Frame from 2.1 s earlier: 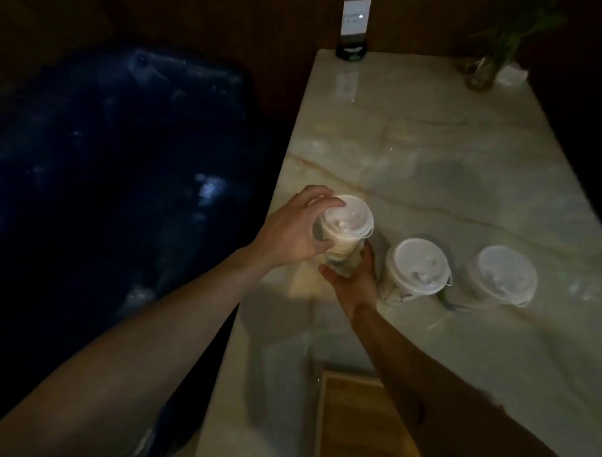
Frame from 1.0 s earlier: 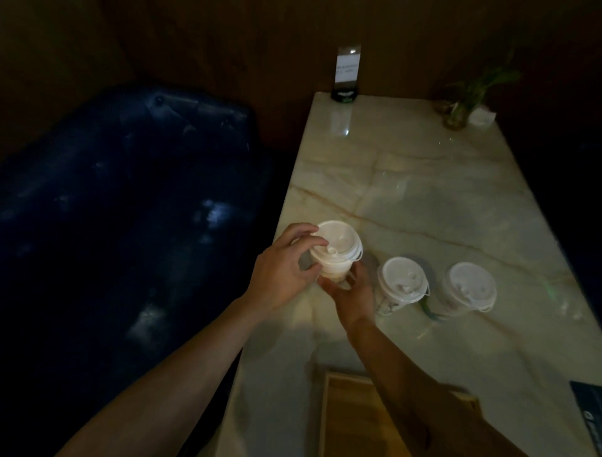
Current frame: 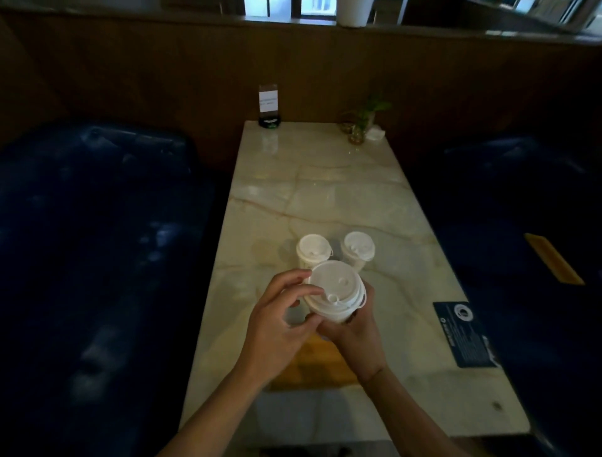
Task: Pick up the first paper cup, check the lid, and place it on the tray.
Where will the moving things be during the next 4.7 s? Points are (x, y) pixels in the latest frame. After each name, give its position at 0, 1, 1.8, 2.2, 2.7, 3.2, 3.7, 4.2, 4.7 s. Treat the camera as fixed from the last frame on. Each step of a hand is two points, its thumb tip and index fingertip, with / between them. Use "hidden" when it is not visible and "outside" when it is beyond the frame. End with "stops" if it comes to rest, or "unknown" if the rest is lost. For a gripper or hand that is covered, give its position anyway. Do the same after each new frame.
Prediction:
white lidded paper cup: (334, 295) (407, 271) (383, 261) (371, 233) (383, 251) (379, 255) (391, 231) (405, 254) (390, 234)
left hand: (322, 316)/(323, 291) (394, 269)/(391, 260) (367, 249)/(363, 239) (357, 229)/(352, 224) (376, 244)/(364, 237) (361, 243)/(355, 235) (382, 224)/(373, 216) (397, 245)/(388, 232) (375, 231)/(368, 224)
right hand: (311, 323)/(344, 281) (368, 284)/(401, 241) (354, 277)/(371, 237) (335, 250)/(372, 208) (348, 263)/(376, 224) (344, 273)/(374, 222) (348, 243)/(387, 204) (371, 274)/(381, 230) (359, 256)/(384, 200)

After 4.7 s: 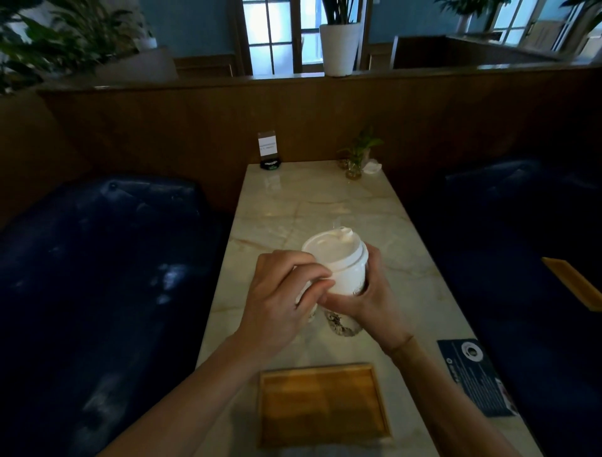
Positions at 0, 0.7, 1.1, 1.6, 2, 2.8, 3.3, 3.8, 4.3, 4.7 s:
white lidded paper cup: (339, 280) (345, 288) (347, 299) (338, 275) (340, 284) (338, 297) (342, 283) (343, 303) (338, 278) (344, 287)
left hand: (329, 276)/(322, 269) (343, 288)/(336, 275) (335, 293)/(329, 282) (328, 278)/(322, 271) (336, 284)/(327, 275) (328, 293)/(316, 284) (342, 279)/(331, 272) (334, 300)/(318, 282) (337, 277)/(326, 269) (342, 286)/(333, 274)
right hand: (316, 301)/(344, 243) (315, 304)/(346, 257) (319, 322)/(341, 271) (310, 296)/(347, 245) (310, 299)/(346, 253) (320, 321)/(345, 262) (309, 296)/(348, 252) (319, 328)/(333, 272) (305, 296)/(343, 247) (314, 303)/(343, 257)

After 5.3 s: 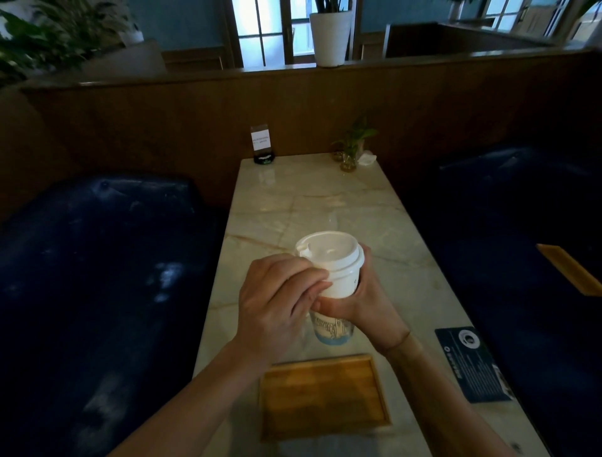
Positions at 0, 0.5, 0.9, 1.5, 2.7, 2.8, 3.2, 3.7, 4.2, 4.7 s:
white lidded paper cup: (333, 285) (337, 278) (337, 287) (336, 266) (346, 296) (348, 296) (344, 307) (338, 315) (330, 322) (304, 332)
left hand: (322, 275)/(319, 263) (338, 269)/(333, 260) (330, 274)/(334, 263) (324, 259)/(324, 252) (328, 281)/(331, 269) (331, 280)/(333, 269) (331, 282)/(337, 275) (324, 285)/(330, 279) (315, 300)/(323, 287) (288, 337)/(279, 300)
right hand: (306, 305)/(336, 250) (303, 290)/(342, 243) (308, 302)/(337, 249) (302, 285)/(332, 237) (315, 320)/(347, 260) (313, 319)/(351, 259) (310, 317)/(337, 271) (306, 323)/(327, 278) (299, 331)/(319, 287) (293, 358)/(307, 301)

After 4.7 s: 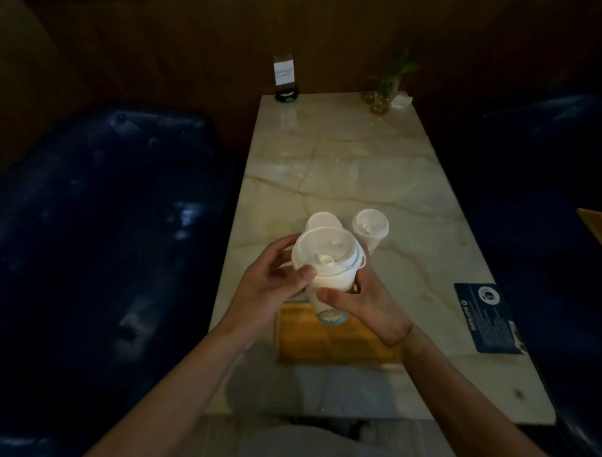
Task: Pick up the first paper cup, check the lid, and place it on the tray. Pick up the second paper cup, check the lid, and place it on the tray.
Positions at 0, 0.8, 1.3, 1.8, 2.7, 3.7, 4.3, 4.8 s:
white lidded paper cup: (328, 271) (301, 315) (295, 321) stops
left hand: (315, 273)/(305, 238) (287, 331)/(279, 298) (281, 337)/(274, 305) (278, 335)/(270, 302) (254, 334)/(263, 314) (319, 244)/(319, 228) (320, 239)/(321, 231) (311, 223)/(314, 210)
right hand: (316, 294)/(332, 242) (300, 341)/(314, 301) (288, 347)/(303, 306) (286, 345)/(301, 306) (340, 341)/(345, 321) (318, 265)/(338, 241) (317, 257)/(328, 235) (310, 243)/(320, 220)

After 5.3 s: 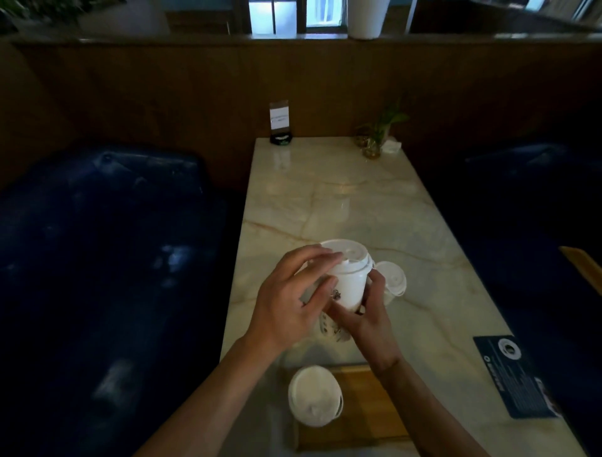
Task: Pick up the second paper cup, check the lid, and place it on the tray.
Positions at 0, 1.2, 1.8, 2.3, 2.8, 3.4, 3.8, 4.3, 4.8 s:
white lidded paper cup: (343, 286) (444, 343) (425, 353) (438, 344) (409, 318) (424, 306) (419, 333) (404, 316) (425, 318)
left hand: (329, 276)/(335, 253) (447, 320)/(436, 303) (427, 334)/(418, 318) (442, 321)/(426, 302) (403, 291)/(396, 280) (425, 282)/(413, 271) (412, 308)/(397, 293) (403, 295)/(391, 286) (431, 299)/(414, 287)
right hand: (320, 303)/(351, 271) (417, 350)/(445, 301) (404, 360)/(436, 314) (419, 346)/(431, 298) (388, 316)/(414, 276) (402, 313)/(431, 266) (399, 341)/(410, 294) (380, 327)/(409, 285) (403, 328)/(424, 281)

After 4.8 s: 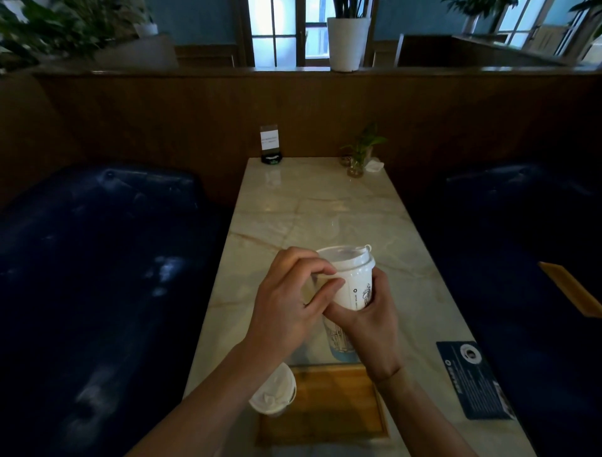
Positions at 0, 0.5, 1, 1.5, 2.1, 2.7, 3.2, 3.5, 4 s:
white lidded paper cup: (346, 301) (340, 323) (343, 303) (350, 322) (341, 320) (356, 316) (347, 323) (345, 311) (359, 311)
left hand: (337, 278)/(328, 269) (327, 297)/(317, 289) (338, 286)/(329, 276) (341, 302)/(331, 292) (340, 308)/(330, 301) (348, 307)/(340, 294) (334, 303)/(329, 294) (341, 298)/(337, 291) (349, 297)/(341, 285)
right hand: (319, 304)/(348, 270) (319, 326)/(332, 290) (313, 307)/(356, 264) (324, 324)/(357, 277) (312, 331)/(335, 288) (328, 323)/(361, 278) (321, 333)/(347, 287) (314, 321)/(354, 278) (332, 321)/(359, 275)

